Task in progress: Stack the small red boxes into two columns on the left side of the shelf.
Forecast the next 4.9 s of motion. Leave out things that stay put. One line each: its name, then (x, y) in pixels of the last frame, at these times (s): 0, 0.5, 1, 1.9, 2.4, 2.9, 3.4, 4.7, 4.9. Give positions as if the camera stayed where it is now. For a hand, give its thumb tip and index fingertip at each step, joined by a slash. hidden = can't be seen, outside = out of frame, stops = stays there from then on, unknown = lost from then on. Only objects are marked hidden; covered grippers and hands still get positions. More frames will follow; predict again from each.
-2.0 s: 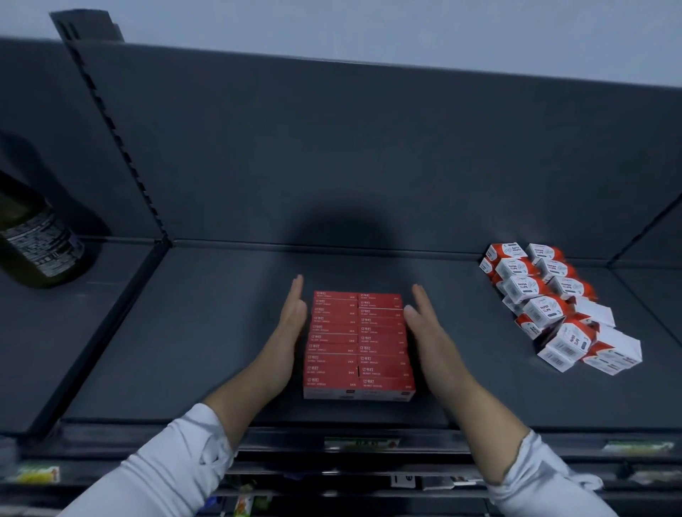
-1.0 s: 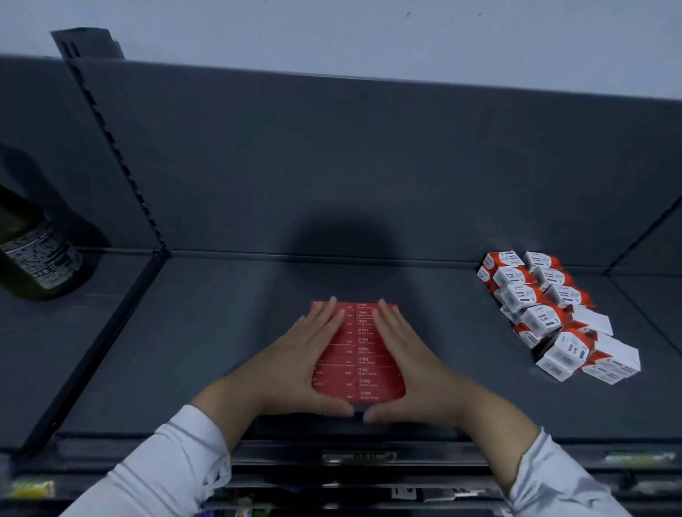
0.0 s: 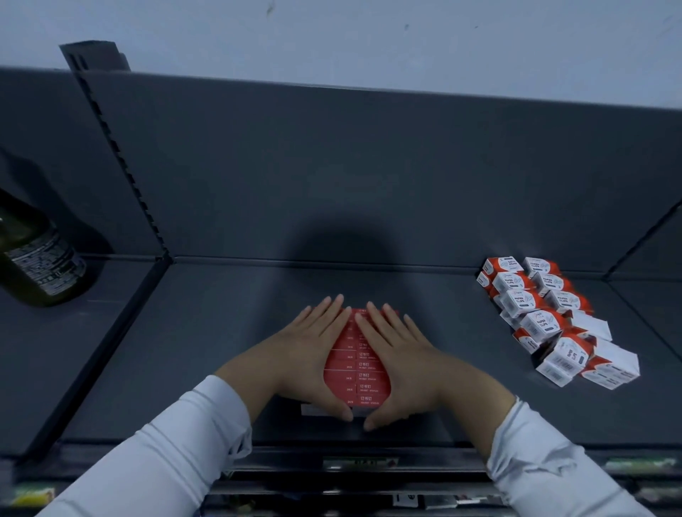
left hand: (352, 417)/(352, 301) (359, 411)/(351, 307) (312, 306)/(311, 290) (364, 402)/(345, 305) (357, 416)/(348, 313) (321, 308)/(352, 328) (316, 309)/(346, 321) (338, 308)/(334, 269) (356, 311)/(352, 272)
right hand: (362, 427)/(359, 308) (355, 418)/(357, 312) (406, 310)/(385, 314) (361, 419)/(376, 306) (362, 416)/(366, 314) (398, 324)/(401, 307) (392, 321)/(396, 305) (427, 320)/(438, 282) (436, 326)/(449, 287)

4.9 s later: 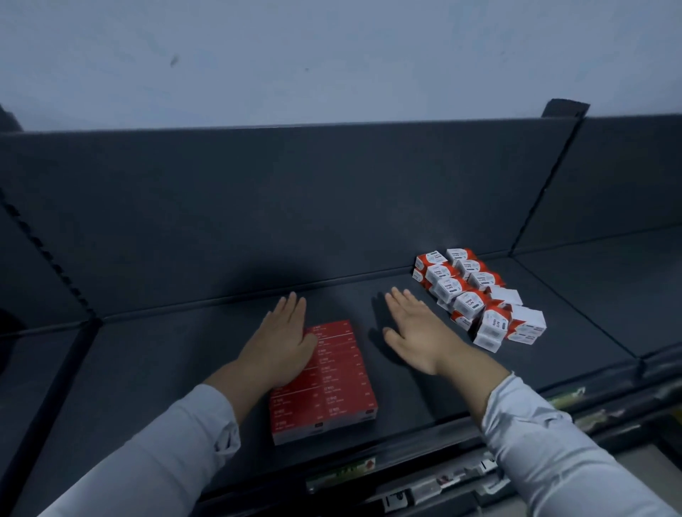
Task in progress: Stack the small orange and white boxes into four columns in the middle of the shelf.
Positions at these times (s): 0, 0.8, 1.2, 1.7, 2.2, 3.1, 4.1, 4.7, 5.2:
orange and white paper clip box: (494, 324) (494, 324) (494, 324) (500, 321) (492, 316) (519, 294) (528, 284) (536, 284) (543, 287)
orange and white paper clip box: (527, 321) (527, 321) (527, 321) (525, 322) (519, 315) (560, 282) (590, 275) (589, 285) (596, 285)
left hand: (310, 329)/(300, 294) (480, 335)/(455, 298) (501, 331)/(477, 294) (519, 344)/(490, 300) (494, 328)/(488, 296) (530, 315)/(528, 283) (550, 301)/(530, 267) (555, 300)/(540, 266) (564, 304)/(545, 268)
right hand: (385, 326)/(389, 289) (532, 324)/(518, 286) (540, 328)/(530, 294) (533, 340)/(523, 305) (530, 324)/(522, 307) (567, 284)/(554, 288) (607, 263)/(567, 276) (584, 272)/(578, 278) (596, 293)/(578, 278)

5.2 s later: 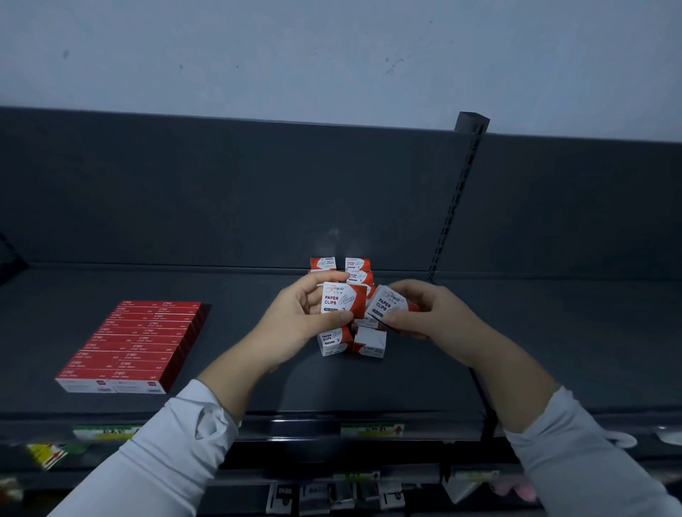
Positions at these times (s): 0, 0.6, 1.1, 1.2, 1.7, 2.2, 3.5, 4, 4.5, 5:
orange and white paper clip box: (343, 300) (346, 308) (354, 313) (355, 315) (353, 317) (353, 345) (314, 385) (312, 384) (306, 385) (306, 385)
orange and white paper clip box: (389, 306) (391, 311) (399, 316) (398, 315) (397, 319) (395, 348) (349, 387) stops
left hand: (347, 319)/(347, 280) (352, 327)/(352, 286) (362, 337)/(359, 295) (363, 342)/(364, 297) (362, 340)/(365, 298) (362, 351)/(367, 324) (333, 399)/(337, 377) (325, 396)/(332, 386) (314, 340)/(318, 328) (333, 352)/(328, 327)
right hand: (384, 314)/(376, 296) (388, 316)/(385, 299) (397, 309)/(390, 293) (397, 310)/(390, 297) (411, 307)/(393, 298) (392, 352)/(389, 330) (344, 396)/(342, 378) (339, 395)/(339, 378) (373, 337)/(371, 331) (360, 357)/(372, 335)

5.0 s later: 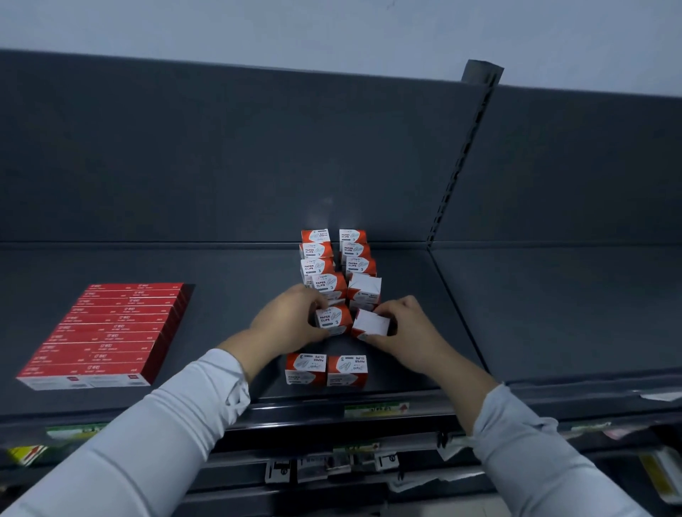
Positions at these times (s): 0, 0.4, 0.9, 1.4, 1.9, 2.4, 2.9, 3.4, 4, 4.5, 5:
orange and white paper clip box: (306, 369) (306, 369) (306, 369) (306, 369) (306, 369) (306, 369) (306, 369) (306, 369) (306, 369) (312, 368) (320, 368)
orange and white paper clip box: (334, 318) (337, 287) (354, 275) (375, 269) (384, 275) (381, 270) (388, 271) (403, 294) (401, 371) (395, 372) (391, 369)
orange and white paper clip box: (371, 324) (381, 290) (403, 279) (423, 281) (428, 288) (433, 288) (435, 281) (450, 297) (438, 372) (434, 368) (427, 366)
left hand: (333, 331)/(326, 304) (331, 291)/(332, 280) (350, 292)/(353, 253) (373, 286)/(373, 246) (383, 291)/(383, 256) (380, 283)/(381, 247) (389, 286)/(386, 254) (407, 311)/(403, 274) (403, 373)/(406, 348) (347, 400)/(343, 348) (343, 383)/(350, 363)
right hand: (362, 335)/(373, 311) (386, 287)/(379, 279) (402, 295)/(403, 257) (425, 298)/(422, 260) (441, 263)/(421, 288) (429, 289)/(424, 246) (437, 278)/(427, 262) (440, 298)/(436, 274) (421, 379)/(411, 356) (410, 381)/(401, 356) (404, 377)/(397, 353)

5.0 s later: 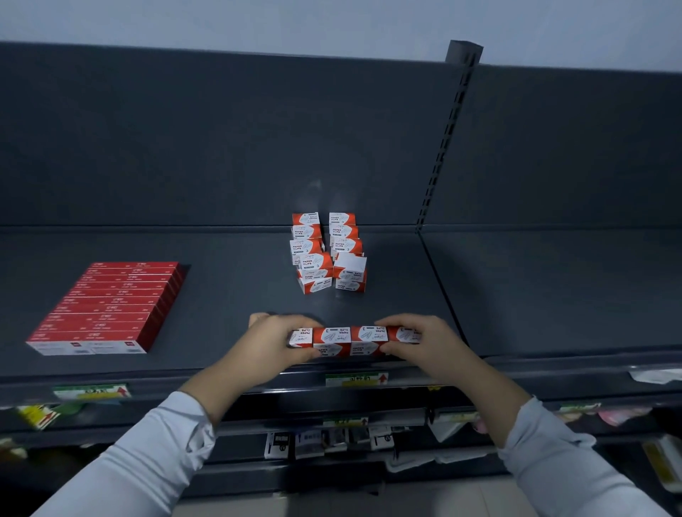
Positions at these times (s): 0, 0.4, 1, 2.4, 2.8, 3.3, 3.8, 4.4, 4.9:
orange and white paper clip box: hidden hidden hidden (316, 264) (318, 266) (313, 240) (290, 248) (287, 255) (300, 249)
orange and white paper clip box: hidden hidden hidden (351, 269) (355, 269) (364, 243) (339, 244) (350, 263) (352, 257)
left hand: (324, 353)/(330, 334) (331, 350)/(332, 323) (325, 350)/(332, 327) (317, 279)/(312, 249) (323, 281)/(316, 256) (309, 264)/(310, 230) (290, 275)/(286, 235) (287, 281)/(286, 239) (300, 269)/(301, 225)
right hand: (382, 348)/(376, 325) (387, 350)/(379, 318) (392, 348)/(382, 325) (360, 283)/(358, 251) (358, 277)/(360, 258) (375, 218)/(362, 246) (347, 221)/(331, 235) (327, 247)/(329, 246) (342, 258)/(337, 235)

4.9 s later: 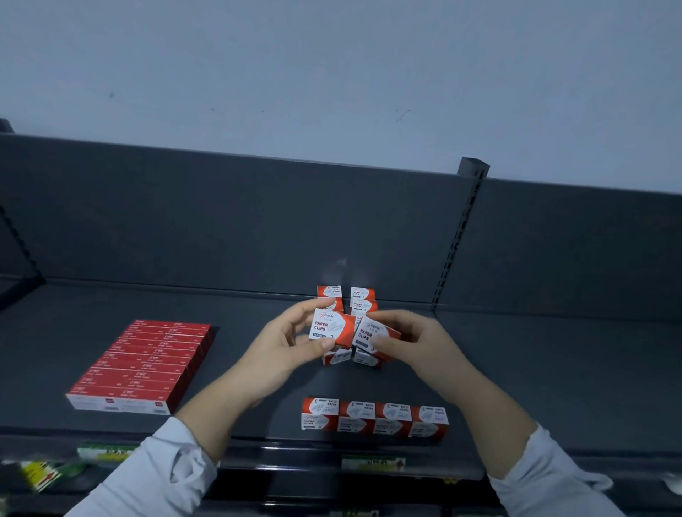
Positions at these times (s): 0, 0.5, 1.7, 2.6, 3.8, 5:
orange and white paper clip box: (332, 327) (353, 318) (325, 380) (324, 388) stops
orange and white paper clip box: (376, 336) (395, 331) (358, 386) stops
orange and white paper clip box: (338, 356) (338, 356) (338, 356) (338, 356) (336, 349) (351, 312)
orange and white paper clip box: (368, 358) (368, 358) (368, 358) (368, 358) (367, 351) (388, 317)
left hand: (331, 346)/(334, 305) (355, 345)/(355, 294) (326, 388)/(330, 371) (328, 427)/(332, 382) (335, 365)/(330, 338) (350, 320)/(344, 303)
right hand: (370, 338)/(366, 316) (399, 322)/(394, 319) (348, 386)/(344, 371) (341, 417)/(340, 372) (363, 362)/(376, 345) (391, 333)/(391, 304)

